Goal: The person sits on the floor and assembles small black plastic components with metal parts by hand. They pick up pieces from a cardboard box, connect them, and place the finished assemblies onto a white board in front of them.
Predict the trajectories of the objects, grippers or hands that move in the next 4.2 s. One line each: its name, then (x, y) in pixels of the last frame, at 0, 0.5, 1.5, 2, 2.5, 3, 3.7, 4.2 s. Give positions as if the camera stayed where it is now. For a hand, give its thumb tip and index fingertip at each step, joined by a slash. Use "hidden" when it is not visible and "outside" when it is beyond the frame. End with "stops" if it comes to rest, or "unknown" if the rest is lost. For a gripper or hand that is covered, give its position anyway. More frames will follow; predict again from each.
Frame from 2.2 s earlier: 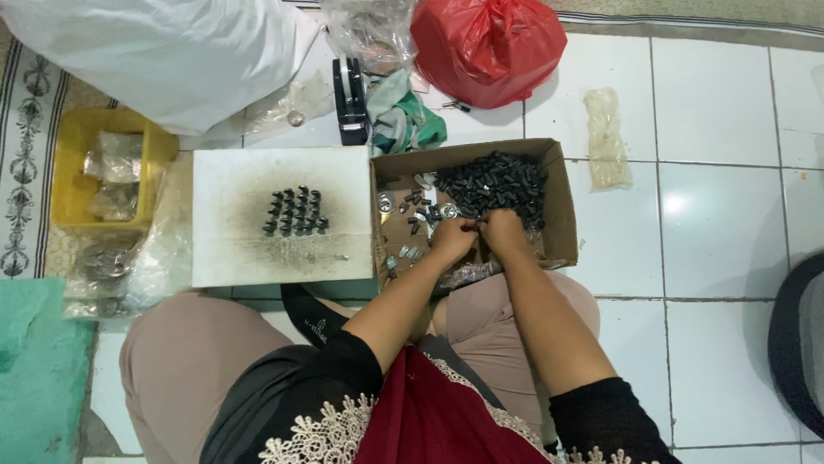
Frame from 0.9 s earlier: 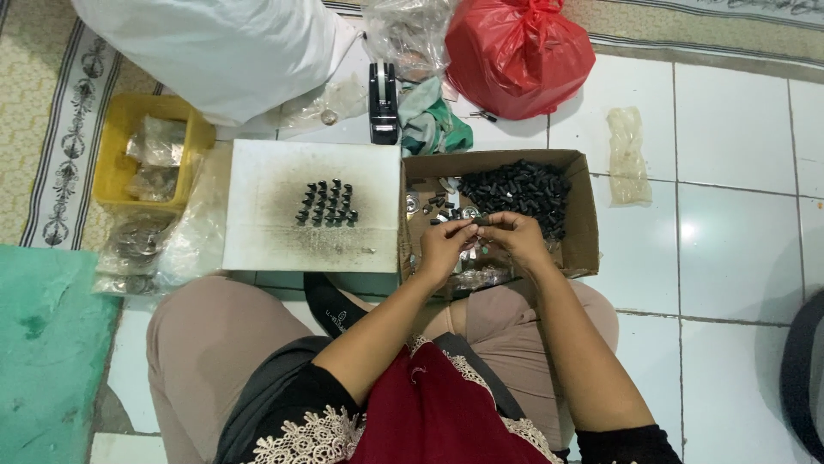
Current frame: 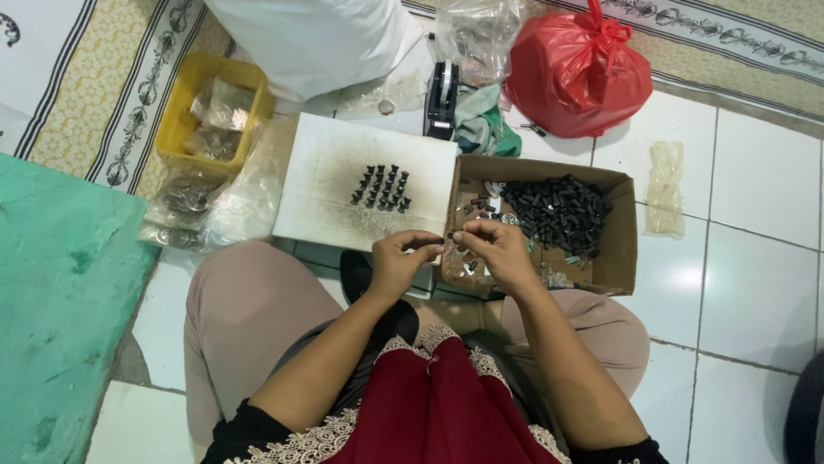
small black plastic component: (451, 237) (433, 239) (424, 224) (424, 235) (413, 227) (408, 198) (417, 211) (417, 211)
thin dark hand tool: (415, 249) (410, 247) (405, 244) (407, 249) (398, 242) (408, 249) (413, 253) (477, 269)
left hand: (442, 247)/(438, 237) (437, 245)/(432, 236) (431, 242)/(427, 233) (431, 249)/(428, 239) (416, 237)/(415, 225) (419, 245)/(420, 232) (425, 249)/(430, 240) (487, 269)/(495, 264)
right hand: (456, 236)/(459, 232) (444, 238)/(445, 234) (435, 237)/(437, 227) (435, 246)/(433, 237) (422, 238)/(425, 228) (421, 205)/(422, 198) (438, 213)/(437, 199) (540, 262)/(538, 253)

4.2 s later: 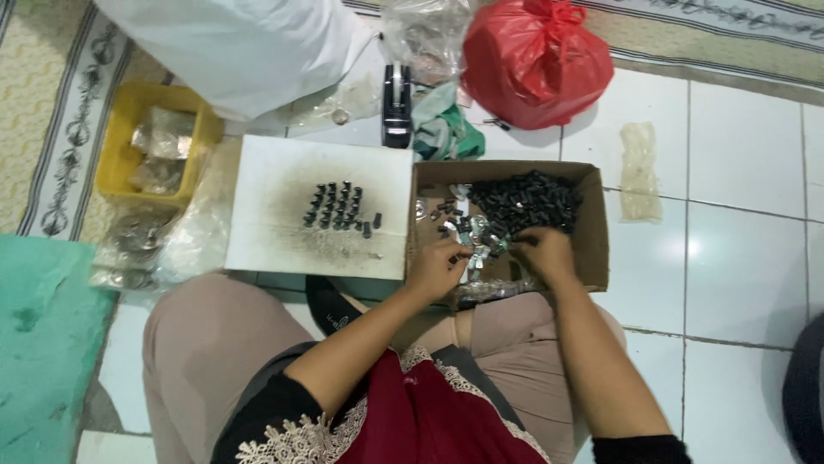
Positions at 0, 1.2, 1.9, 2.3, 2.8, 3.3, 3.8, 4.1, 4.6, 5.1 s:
small black plastic component: (377, 220) (377, 220) (377, 220) (377, 220) (377, 220) (377, 220) (377, 220) (377, 220) (389, 215) (390, 205)
small black plastic component: hidden (493, 231) (418, 232) (400, 234) (388, 225) (392, 208) (382, 209) (376, 213) stops
thin dark hand tool: (455, 259) (473, 235) (396, 241) (388, 243) (385, 238) (385, 240) (390, 238) stops
left hand: (464, 258)/(472, 252) (485, 233)/(484, 226) (421, 243)/(417, 230) (412, 244)/(410, 233) (402, 232)/(402, 223) (394, 238)/(391, 229) (400, 238)/(394, 229) stops
right hand: (520, 246)/(518, 236) (497, 233)/(503, 228) (430, 231)/(431, 229) (417, 230)/(413, 230) (402, 227)/(404, 220) (411, 206)/(415, 197) (402, 208)/(405, 201) (414, 205)/(411, 198) (416, 212)/(413, 212) (413, 206)/(413, 195)

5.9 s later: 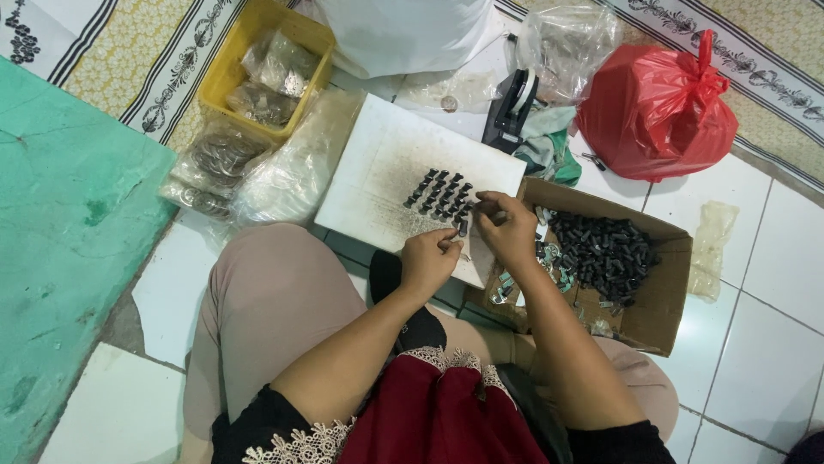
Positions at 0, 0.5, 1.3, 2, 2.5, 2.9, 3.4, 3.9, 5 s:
small black plastic component: (463, 228) (470, 227) (482, 192) (474, 189) (497, 204) stops
small black plastic component: hidden hidden hidden hidden hidden hidden hidden (553, 271) (520, 285)
thin dark hand tool: (448, 241) (458, 245) (464, 247) (462, 247) (461, 247) (481, 264) hidden hidden (500, 286)
left hand: (459, 243)/(454, 234) (467, 248)/(465, 236) (472, 252)/(473, 239) (471, 252)/(470, 240) (467, 251)/(470, 241) (493, 265)/(501, 256) (535, 273)/(545, 265) (536, 262)/(541, 263) (511, 290)/(513, 282)
right hand: (477, 215)/(479, 199) (471, 235)/(477, 228) (490, 199)/(488, 186) (488, 194)/(479, 191) (490, 190)/(481, 183) (572, 233)/(572, 222) (559, 285)/(555, 276) (559, 278)/(555, 270) (519, 289)/(521, 287)

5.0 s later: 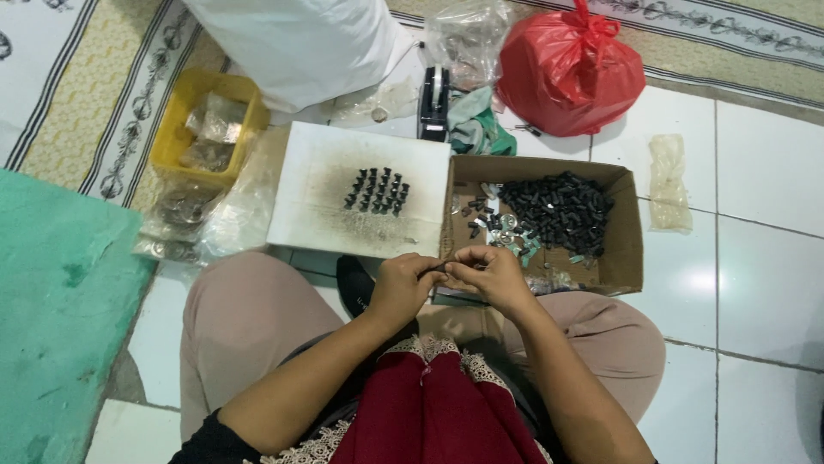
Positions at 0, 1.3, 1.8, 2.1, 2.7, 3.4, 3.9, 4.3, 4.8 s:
small black plastic component: (445, 264) (430, 257) (426, 248) (427, 250) (425, 246) (429, 181) (419, 177) (429, 181) (429, 181)
thin dark hand tool: (429, 269) (415, 260) (418, 254) (418, 255) (419, 253) (433, 262) (434, 256) (423, 259) hidden
left hand: (438, 270)/(440, 263) (437, 262)/(439, 251) (439, 256)/(439, 242) (438, 257)/(437, 242) (432, 251)/(437, 232) (455, 257)/(455, 237) (453, 256)/(456, 241) (440, 255)/(445, 248) (502, 274)/(509, 268)
right hand: (443, 267)/(448, 265) (444, 253)/(443, 249) (439, 254)/(443, 244) (439, 253)/(440, 244) (433, 248)/(437, 238) (452, 182)/(454, 177) (444, 184)/(445, 177) (465, 187)/(465, 177) (558, 247)/(560, 236)

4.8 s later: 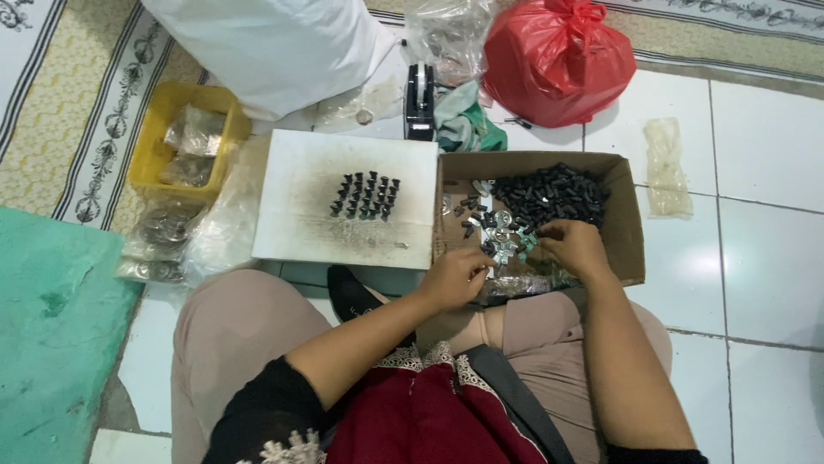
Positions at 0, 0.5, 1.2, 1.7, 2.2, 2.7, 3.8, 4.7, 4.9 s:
small black plastic component: hidden hidden (518, 230) (473, 250) (430, 260) (433, 248) (421, 256) (417, 224) (411, 220)
left hand: (485, 270)/(492, 264) (497, 244)/(504, 234) (499, 238)/(507, 226) (463, 263)/(467, 247) (430, 259)/(427, 253) (430, 254)/(433, 246) (431, 260)/(431, 252) (415, 244)/(414, 234) (414, 248)/(415, 239)
right hand: (542, 239)/(544, 228) (530, 237)/(524, 229) (516, 236)/(519, 231) (470, 262)/(469, 248) (436, 253)/(438, 250) (442, 246)/(445, 242) (434, 254)/(437, 247) (434, 223)/(436, 215) (425, 220)/(429, 213)

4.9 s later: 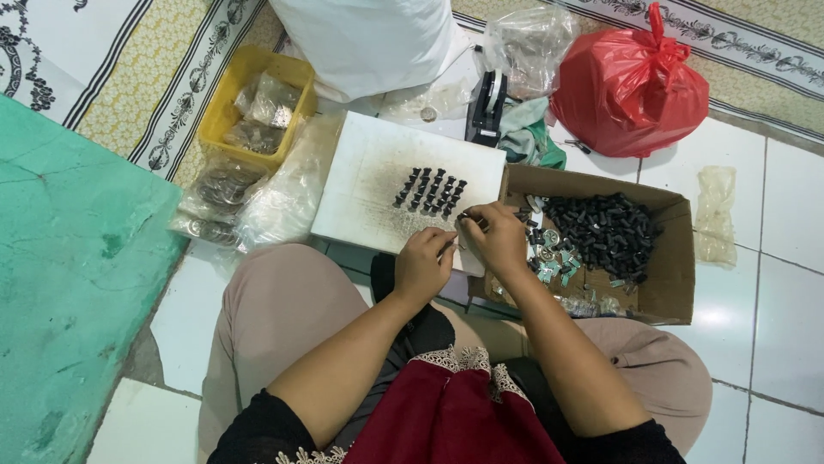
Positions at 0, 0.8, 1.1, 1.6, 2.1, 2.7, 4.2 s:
small black plastic component: hidden hidden hidden hidden hidden (538, 258) (542, 226)
thin dark hand tool: (443, 251) (444, 251) (446, 261) hidden hidden hidden (519, 234)
left hand: (453, 245)/(456, 237) (452, 248)/(456, 240) (457, 254)/(466, 246) (530, 278)/(535, 278) (523, 269)/(528, 265) (532, 265)/(537, 257) (543, 234)/(535, 222)
right hand: (466, 221)/(470, 214) (465, 221)/(468, 212) (515, 219)/(517, 204) (578, 253)/(578, 241) (560, 266)/(554, 258) (535, 261)/(535, 257) (549, 233)/(542, 226)

